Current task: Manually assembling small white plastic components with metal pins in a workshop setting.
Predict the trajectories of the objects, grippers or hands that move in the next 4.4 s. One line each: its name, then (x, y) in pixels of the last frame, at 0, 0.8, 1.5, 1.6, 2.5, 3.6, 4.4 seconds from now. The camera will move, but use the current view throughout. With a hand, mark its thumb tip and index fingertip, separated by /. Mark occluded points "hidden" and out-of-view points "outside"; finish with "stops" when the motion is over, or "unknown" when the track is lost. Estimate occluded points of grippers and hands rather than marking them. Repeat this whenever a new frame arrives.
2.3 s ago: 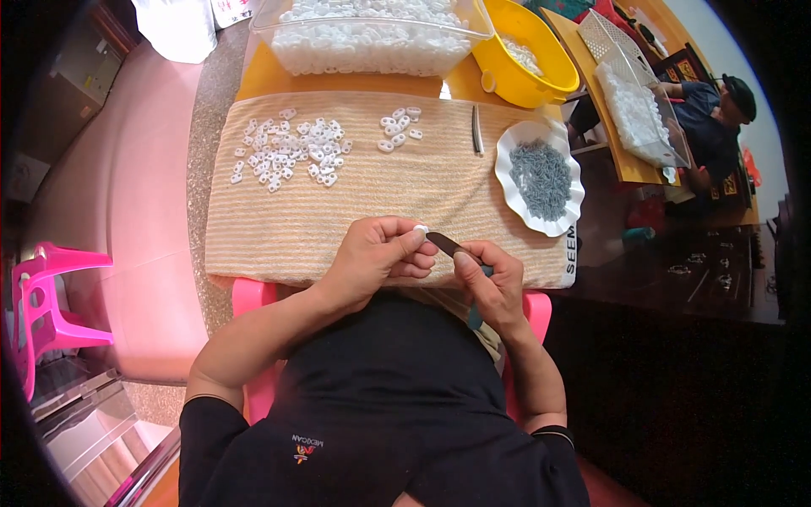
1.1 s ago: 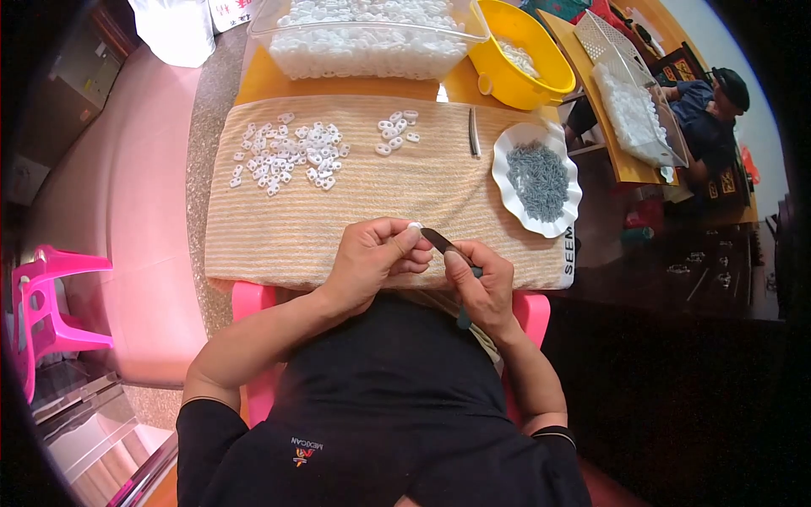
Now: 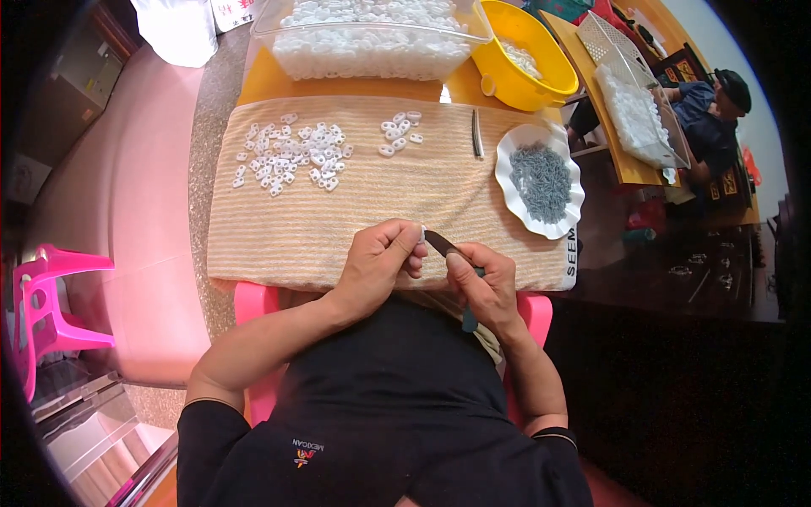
small knife with teal handle: (456, 255) (439, 254) (458, 268) (457, 273) (440, 276) (530, 292) (635, 183)
white plastic outer shell piece: (421, 233) (419, 225) (413, 219) (415, 220) (407, 219) (414, 236) (407, 243)
left hand: (417, 227)/(427, 240) (413, 225)/(424, 240) (408, 216)/(414, 230) (408, 215)/(414, 229) (409, 220)/(411, 236) (412, 236)/(414, 251) (404, 239)/(404, 247)
right hand: (452, 255)/(446, 257) (442, 265)/(441, 251) (452, 270)/(465, 268) (448, 273)/(463, 270) (433, 278)/(437, 270) (493, 284)/(503, 265) (660, 178)/(647, 178)

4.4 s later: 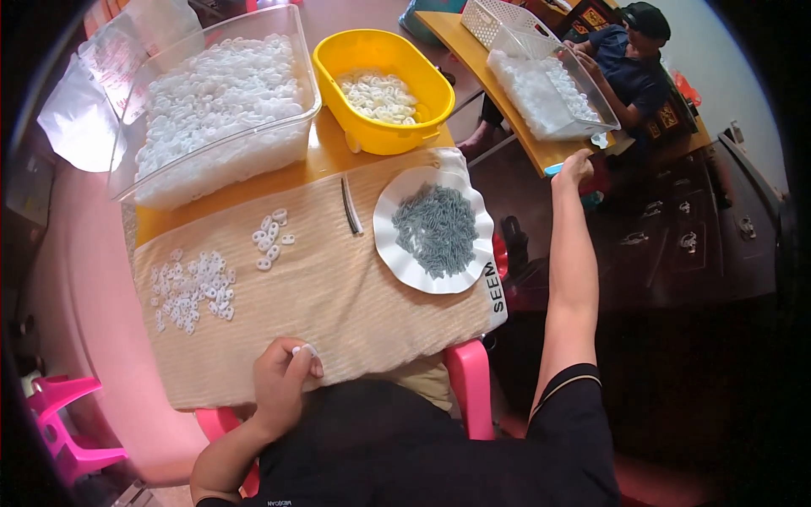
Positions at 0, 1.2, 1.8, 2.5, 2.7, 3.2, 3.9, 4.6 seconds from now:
small knife with teal handle: (558, 167) hidden (530, 196) stops
white plastic outer shell piece: (309, 350) (322, 342) (334, 352) (339, 348) (339, 346) (338, 344) (341, 348) (335, 348)
white plastic insert piece with hole: hidden hidden hidden (343, 345) (342, 343) (343, 340) (349, 342) (357, 331)
left hand: (304, 349)/(308, 354) (317, 345)/(326, 350) (324, 354)/(341, 366) (326, 345)/(344, 356) (328, 345)/(346, 352) (331, 346)/(343, 345) (333, 347)/(342, 343) (329, 347)/(336, 340)
right hand: (585, 151)/(572, 154) (491, 174)/(484, 172) (344, 352)/(335, 341) (351, 347)/(343, 334) (348, 346)/(342, 336) (348, 344)/(343, 332) (353, 349)/(346, 335) (363, 337)/(354, 325)

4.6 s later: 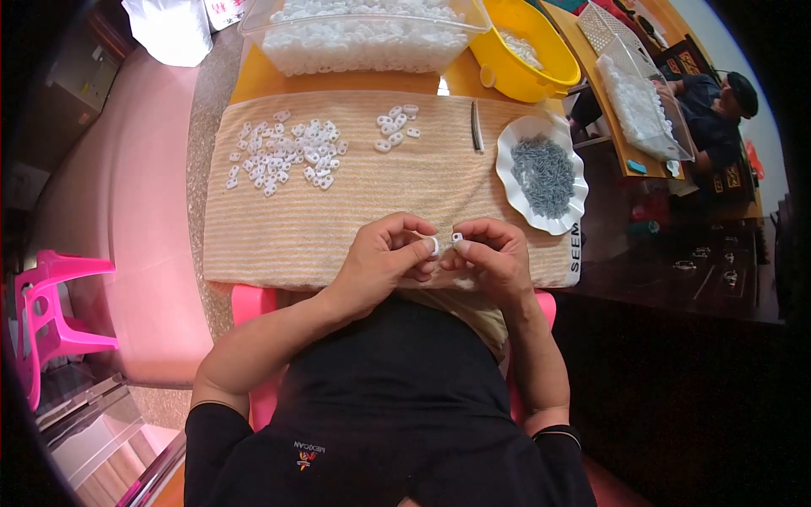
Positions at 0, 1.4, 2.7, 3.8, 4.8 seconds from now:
left hand: (430, 242)/(436, 240) (442, 255)/(443, 258) (433, 246)/(442, 235) stops

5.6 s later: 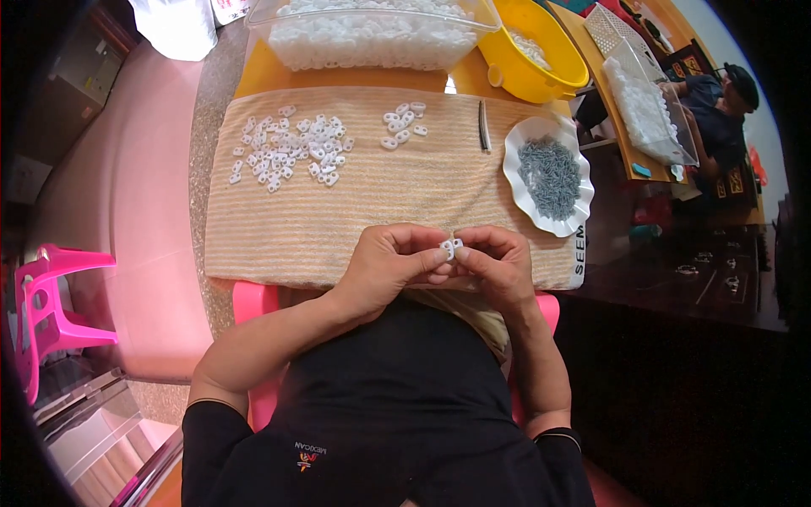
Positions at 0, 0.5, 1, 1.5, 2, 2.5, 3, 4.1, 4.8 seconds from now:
right hand: (461, 250)/(455, 236) (463, 250)/(456, 236) (461, 257)/(457, 240) (459, 258)/(456, 240) (461, 256)/(457, 235) (454, 258)/(452, 235) (451, 261)/(458, 229) (442, 264)/(447, 243) (442, 264)/(450, 244)

